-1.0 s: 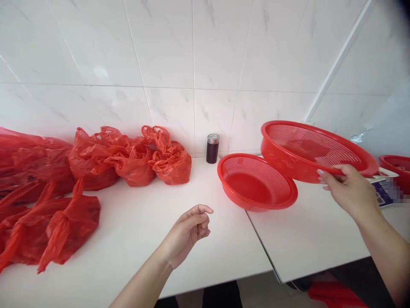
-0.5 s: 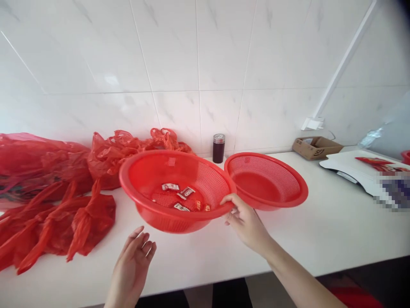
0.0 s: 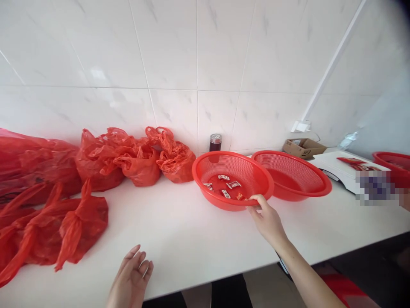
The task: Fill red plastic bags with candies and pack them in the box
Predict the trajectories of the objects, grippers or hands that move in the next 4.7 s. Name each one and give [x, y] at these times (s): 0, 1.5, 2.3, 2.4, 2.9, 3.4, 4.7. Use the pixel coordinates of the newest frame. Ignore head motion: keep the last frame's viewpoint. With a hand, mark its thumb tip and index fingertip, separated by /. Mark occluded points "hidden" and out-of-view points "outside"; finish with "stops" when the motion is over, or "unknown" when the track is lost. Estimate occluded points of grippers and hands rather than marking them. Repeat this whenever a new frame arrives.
red plastic bag: hidden [167, 148] [179, 232] [183, 236] [194, 261] [195, 238] [216, 251]
left hand: [140, 252]/[138, 247] [154, 247]/[156, 241] [151, 240]/[159, 232] [159, 242]/[168, 235] [142, 238]/[149, 236] [179, 245]/[181, 238] [176, 241]/[176, 220]
right hand: [248, 206]/[249, 202] [177, 152]/[176, 149] [215, 232]/[210, 226] [204, 229]/[196, 225] [217, 256]/[216, 261] [208, 266]/[199, 237] [231, 200]/[221, 196]

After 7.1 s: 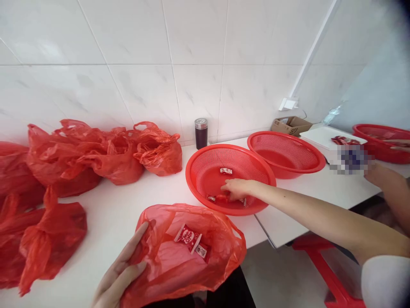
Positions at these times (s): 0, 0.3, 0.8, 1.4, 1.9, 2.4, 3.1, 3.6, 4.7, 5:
red plastic bag: hidden [187, 257] [188, 254] [184, 256] [180, 257] [174, 259] [165, 263] [168, 255] [103, 283] [99, 283]
pair of wrapped candies: hidden [192, 245] [190, 248] [191, 253] [191, 245] [185, 248] [176, 252] hidden hidden hidden
handful of red wrapped candies: [232, 198] [229, 193] [225, 194] [170, 247] [171, 248] [166, 254] [159, 264] hidden hidden hidden
white and red wrapped candy: [226, 171] [226, 171] [226, 171] [226, 171] [226, 171] [216, 173] hidden hidden hidden hidden
right hand: [229, 204]/[225, 197] [233, 191]/[231, 188] [227, 197]/[220, 192] [165, 246]/[160, 222] unknown

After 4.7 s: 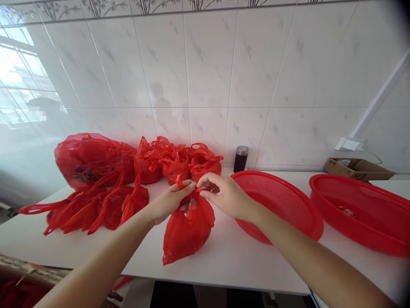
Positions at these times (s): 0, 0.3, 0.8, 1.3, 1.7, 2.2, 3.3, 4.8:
red plastic bag: [189, 226] [185, 228] [185, 246] [184, 212] [193, 217] [196, 220] [195, 217] hidden
left hand: [197, 185]/[194, 198] [190, 211]/[198, 215] [178, 211]/[190, 205] [170, 195]/[173, 203] [184, 200]/[186, 199] [186, 209]/[183, 207] [183, 208]/[180, 205] unknown
right hand: [203, 197]/[199, 194] [200, 188]/[190, 184] [203, 196]/[203, 204] [209, 189]/[206, 193] [210, 198]/[208, 200] [211, 201]/[211, 202] [209, 199]/[209, 199] [214, 194]/[215, 191]

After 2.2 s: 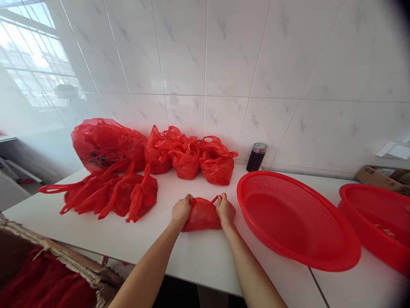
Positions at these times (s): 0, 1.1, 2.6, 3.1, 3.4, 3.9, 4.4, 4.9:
red plastic basket: [296, 219] [296, 219] [296, 219] [296, 219] [296, 219] [296, 219] [296, 219] [291, 212]
red plastic basket: [381, 224] [381, 224] [381, 224] [381, 224] [381, 224] [381, 224] [381, 224] outside
red plastic bag: [203, 215] [201, 209] hidden [151, 199] [143, 199] stops
right hand: [220, 198]/[220, 200] [218, 195]/[219, 195] [225, 191]/[226, 189] [223, 192]/[225, 189] [223, 193]/[224, 190] [222, 193]/[221, 190] [389, 234]/[391, 227] outside

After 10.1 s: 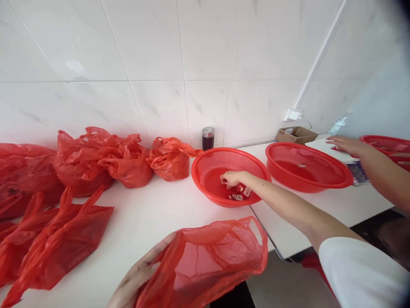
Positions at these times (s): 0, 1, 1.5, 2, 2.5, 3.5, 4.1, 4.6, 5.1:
red plastic bag: hidden [200, 259] [200, 258] [198, 261] [192, 256] [179, 246] [118, 290] [122, 262] [129, 270]
pair of wrapped candies: [225, 181] [204, 234] [205, 235] [205, 234] [204, 233] hidden hidden hidden hidden
handful of wrapped candies: [240, 193] [240, 193] [235, 193] [190, 237] [184, 237] hidden hidden hidden hidden
right hand: [228, 189]/[225, 184] [229, 198]/[224, 178] [233, 201]/[229, 195] [192, 257]/[186, 241] [231, 243]/[223, 230] [216, 172]/[210, 165] [151, 221]/[149, 196] [177, 223]/[176, 225] [143, 226]/[141, 229]

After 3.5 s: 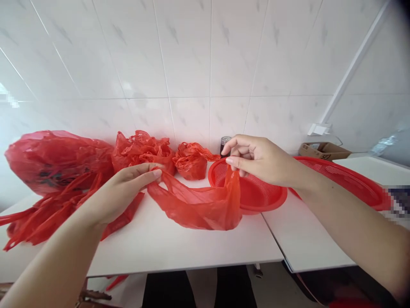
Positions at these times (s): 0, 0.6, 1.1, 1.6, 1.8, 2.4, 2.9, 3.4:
red plastic bag: [200, 204] [161, 225] [160, 216] [166, 218] [173, 219] [182, 238] [184, 230] [185, 231]
right hand: [228, 161]/[225, 157] [183, 189]/[181, 175] [195, 203]/[194, 206] [177, 192]/[175, 195] [179, 202]/[173, 194] [192, 195]/[189, 201] [209, 206]/[210, 208] [204, 217]/[205, 207]

